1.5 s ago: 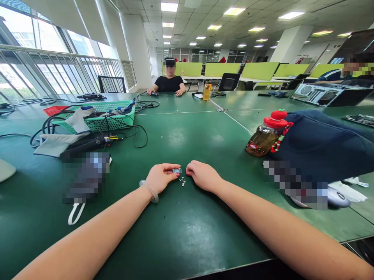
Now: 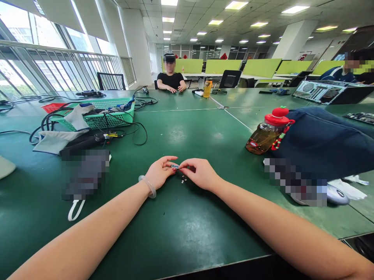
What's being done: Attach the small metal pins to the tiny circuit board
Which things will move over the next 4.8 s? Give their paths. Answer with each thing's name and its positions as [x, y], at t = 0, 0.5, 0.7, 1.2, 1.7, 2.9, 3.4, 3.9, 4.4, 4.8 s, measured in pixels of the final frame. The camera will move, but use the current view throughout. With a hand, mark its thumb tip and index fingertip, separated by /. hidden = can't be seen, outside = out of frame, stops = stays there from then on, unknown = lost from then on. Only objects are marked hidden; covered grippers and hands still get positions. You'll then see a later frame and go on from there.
tiny blue circuit board: [175, 166] [181, 172] [181, 174] [181, 175] [181, 175] [181, 172] stops
left hand: [179, 169]/[178, 159] [184, 178]/[184, 161] [184, 178]/[183, 160] [184, 179]/[182, 157] [184, 179]/[182, 157] [185, 178]/[182, 170] stops
right hand: [182, 170]/[179, 170] [183, 168]/[182, 169] [183, 170]/[183, 171] [181, 171]/[184, 175] [181, 172]/[183, 175] [193, 176]/[190, 177] [189, 176]/[190, 178] [188, 170]/[187, 173] [190, 181]/[188, 179] [186, 180]/[186, 182]

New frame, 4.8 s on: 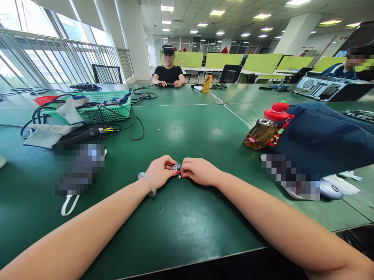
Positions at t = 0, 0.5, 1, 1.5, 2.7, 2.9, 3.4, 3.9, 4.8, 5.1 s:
right hand: [183, 176]/[183, 177] [182, 175]/[183, 175] [183, 168]/[181, 170] [185, 169]/[183, 169] [181, 163]/[182, 164] [183, 162]/[182, 164] [183, 165]/[182, 166] stops

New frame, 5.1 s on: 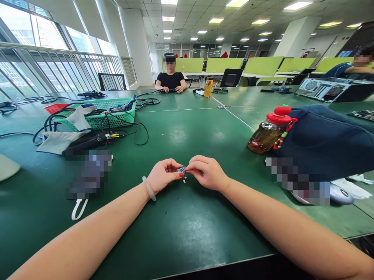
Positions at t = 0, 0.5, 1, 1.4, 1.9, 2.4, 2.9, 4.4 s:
right hand: [188, 170]/[186, 172] [184, 179]/[185, 174] [187, 176]/[184, 175] [186, 177]/[187, 178] [187, 171]/[186, 173] [192, 173]/[190, 176] [193, 169]/[193, 172] [186, 169]/[185, 170]

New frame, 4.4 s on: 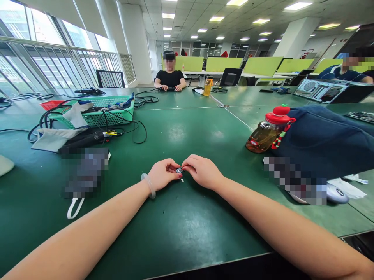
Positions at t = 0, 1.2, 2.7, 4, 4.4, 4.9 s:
right hand: [185, 168]/[183, 169] [185, 171]/[182, 171] [183, 180]/[184, 179] [183, 178]/[182, 182] [185, 171]/[182, 174] [184, 174]/[185, 174]

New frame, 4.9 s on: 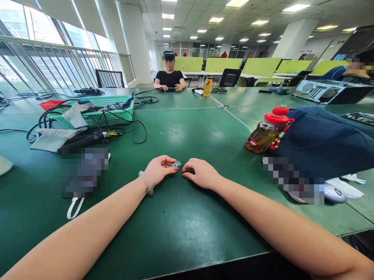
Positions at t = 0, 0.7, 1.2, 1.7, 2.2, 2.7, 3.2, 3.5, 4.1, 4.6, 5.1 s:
tiny blue circuit board: [176, 164] [180, 167] [180, 166] [179, 167] [181, 171] [181, 169] [176, 168] [177, 170] hidden hidden hidden
left hand: [180, 171]/[177, 163] [184, 172]/[179, 167] [181, 168]/[180, 164] [183, 172]/[179, 166] [185, 178]/[180, 171] [183, 176]/[181, 168] [182, 173]/[184, 167] [182, 174]/[184, 168] [135, 163]/[139, 161] [134, 159]/[135, 158] [180, 167]/[182, 161]
right hand: [184, 173]/[185, 174] [183, 165]/[184, 166] [188, 168]/[183, 168] [191, 179]/[191, 178] [188, 166]/[187, 168] [185, 170]/[183, 166] [177, 176]/[180, 172] [176, 178]/[183, 175] [182, 170]/[185, 172] [184, 171]/[187, 172] [184, 179]/[182, 170]

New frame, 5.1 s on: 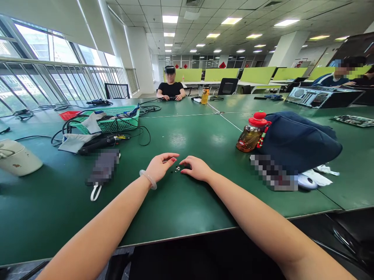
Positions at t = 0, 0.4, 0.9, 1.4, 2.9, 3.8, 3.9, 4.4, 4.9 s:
left hand: [178, 159]/[180, 156] [183, 164]/[186, 161] [176, 162]/[179, 160] [181, 170]/[183, 161] [176, 166]/[178, 162] [181, 171]/[181, 166] [179, 169]/[178, 165] [176, 170]/[174, 165] [176, 170]/[175, 165]
right hand: [182, 172]/[180, 166] [180, 171]/[179, 169] [183, 169]/[184, 167] [182, 165]/[183, 164] [184, 170]/[184, 171] [181, 167]/[181, 168] [182, 167]/[181, 167] [185, 170]/[185, 171] [182, 170]/[181, 172]

